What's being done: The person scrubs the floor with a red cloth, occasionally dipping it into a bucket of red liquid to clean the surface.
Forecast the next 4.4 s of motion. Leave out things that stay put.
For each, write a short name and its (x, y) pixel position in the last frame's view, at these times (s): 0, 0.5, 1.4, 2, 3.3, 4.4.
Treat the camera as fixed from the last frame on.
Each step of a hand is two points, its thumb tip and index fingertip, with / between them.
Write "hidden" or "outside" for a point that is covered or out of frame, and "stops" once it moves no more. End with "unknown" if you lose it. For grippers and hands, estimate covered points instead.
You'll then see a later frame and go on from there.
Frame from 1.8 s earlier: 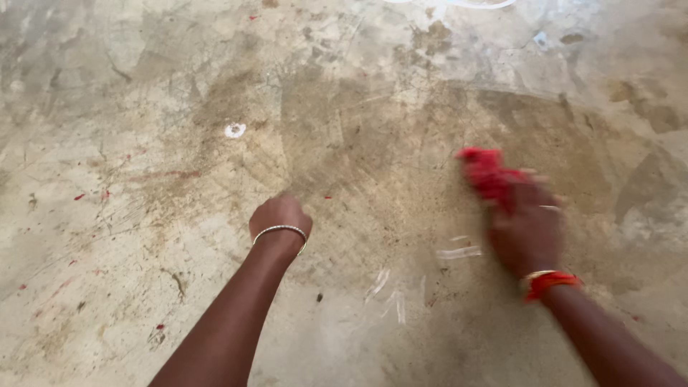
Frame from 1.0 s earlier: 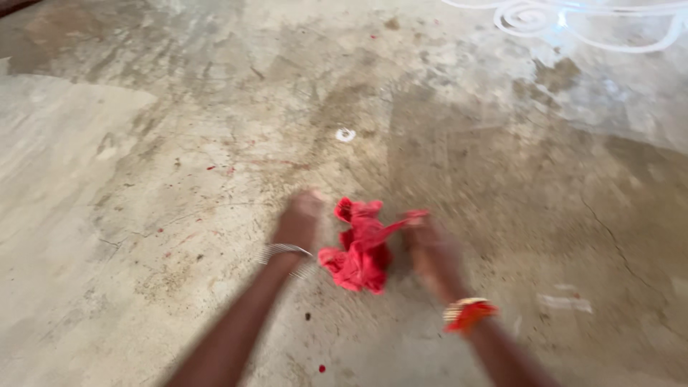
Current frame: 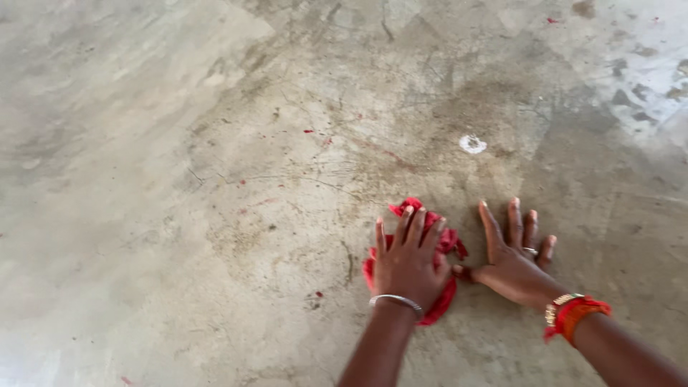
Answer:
red cloth: (414, 261) (268, 266) (279, 171) (309, 229) (266, 215) (351, 220)
left hand: (427, 255)/(425, 219) (280, 246)/(265, 219) (315, 145)/(295, 130) (332, 222)/(318, 196) (293, 199)/(258, 184) (375, 224)/(357, 200)
right hand: (451, 270)/(485, 203) (438, 252)/(451, 189) (451, 227)/(473, 184) (456, 214)/(467, 179) (447, 268)/(474, 213) (428, 281)/(430, 210)

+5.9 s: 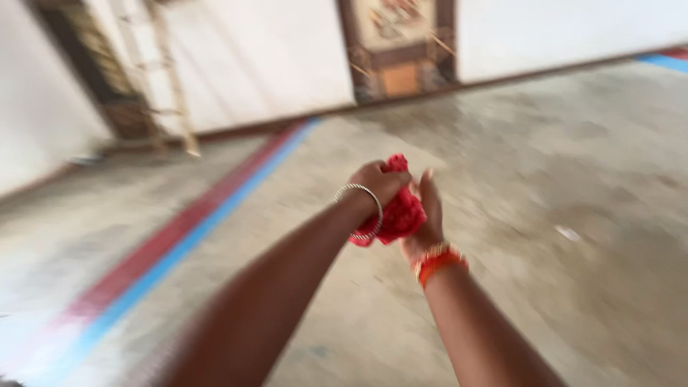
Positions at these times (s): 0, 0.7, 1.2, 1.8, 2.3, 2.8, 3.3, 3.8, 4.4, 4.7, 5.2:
red cloth: (396, 209) (40, 263) outside outside outside (5, 347) outside outside (210, 225) (415, 251) outside
left hand: (407, 179)/(395, 184) (64, 214)/(79, 227) (49, 368)/(40, 357) outside (68, 364)/(92, 350) outside (5, 330)/(46, 347) outside/(36, 334) (192, 189)/(214, 206) (387, 222)/(381, 237) (625, 347)/(591, 335)
right hand: (428, 175)/(401, 179) (82, 246)/(81, 257) (50, 367)/(60, 355) (29, 372)/(45, 359) (27, 324)/(55, 323) (6, 306)/(8, 350) outside outside (220, 213)/(239, 220) (455, 231)/(461, 240) outside

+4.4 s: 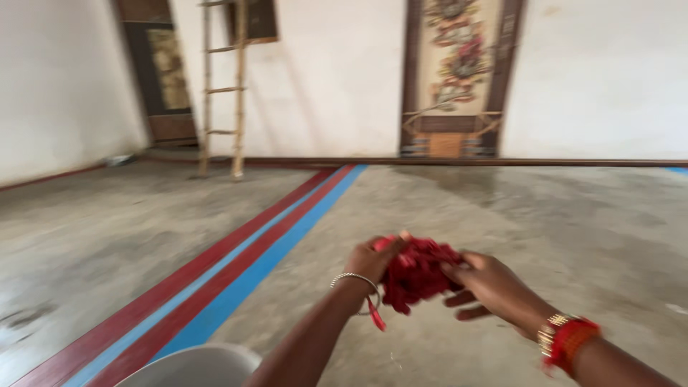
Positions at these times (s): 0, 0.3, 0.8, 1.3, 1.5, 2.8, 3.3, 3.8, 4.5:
red cloth: (416, 271) (618, 317) outside outside outside outside outside outside outside
left hand: (406, 234)/(403, 251) (590, 286)/(560, 298) outside outside outside outside outside outside outside
right hand: (442, 262)/(445, 269) (673, 303)/(671, 312) outside outside outside outside outside outside outside

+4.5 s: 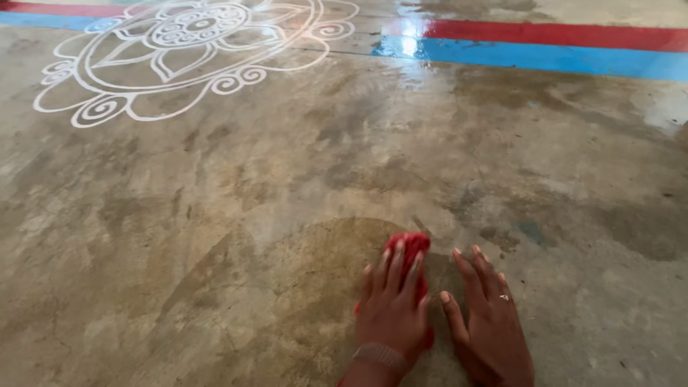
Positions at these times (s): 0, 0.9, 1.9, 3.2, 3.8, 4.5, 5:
red cloth: (400, 282) (414, 297) (95, 357) (342, 351) (585, 303) (425, 381) (492, 347)
left hand: (419, 296)/(403, 252) (414, 301)/(418, 271) (108, 360)/(93, 326) (363, 352)/(340, 317) (599, 331)/(586, 281) outside/(441, 345) (506, 355)/(500, 310)
right hand: (445, 294)/(460, 253) (457, 290)/(492, 244) outside/(234, 335) outside outside/(681, 363) outside outside

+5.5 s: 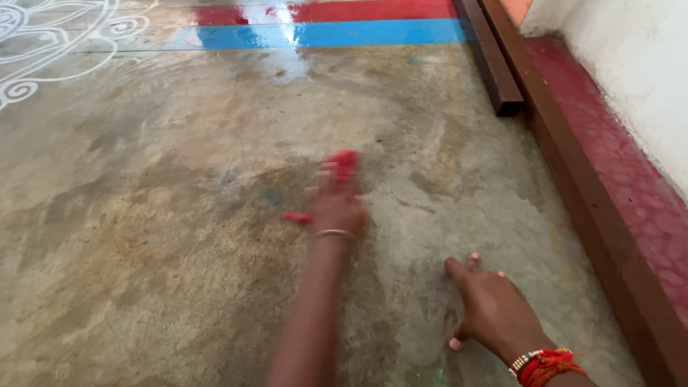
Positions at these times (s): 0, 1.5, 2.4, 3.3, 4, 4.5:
red cloth: (339, 188) (509, 175) (555, 298) (534, 281) (328, 303) (272, 346)
left hand: (356, 201)/(351, 162) (436, 227)/(401, 185) (391, 295)/(385, 271) (376, 324)/(379, 273) (282, 270)/(278, 237) (224, 281)/(227, 255)
right hand: (460, 347)/(453, 272) (500, 172)/(507, 149) (497, 301)/(509, 258) (515, 286)/(523, 252) (348, 281)/(334, 259) (233, 361)/(253, 293)

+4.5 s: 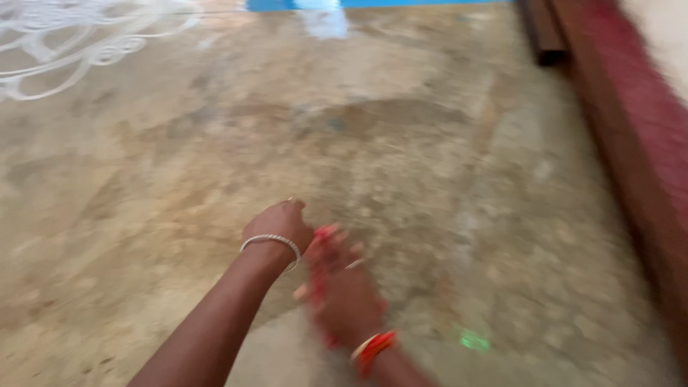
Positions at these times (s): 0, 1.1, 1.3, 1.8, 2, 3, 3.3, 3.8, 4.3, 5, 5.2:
red cloth: (333, 285) (208, 285) (204, 288) (167, 324) (160, 286) (193, 372) (367, 353) (354, 305) outside outside outside
left hand: (298, 229)/(299, 210) (121, 305)/(117, 268) (120, 306)/(118, 269) (124, 306)/(117, 269) (120, 267)/(111, 235) (182, 310)/(168, 276) (237, 338)/(218, 289) (329, 314)/(310, 268) (440, 300)/(418, 248) (360, 343)/(360, 307) (359, 356)/(357, 328)
right hand: (303, 292)/(319, 241) (198, 284)/(204, 242) (195, 283)/(200, 241) (157, 334)/(162, 283) (148, 286)/(150, 243) (189, 377)/(186, 324) (364, 347)/(375, 300) (354, 296)/(369, 260) (654, 365)/outside outside/(330, 365) outside/(414, 351)

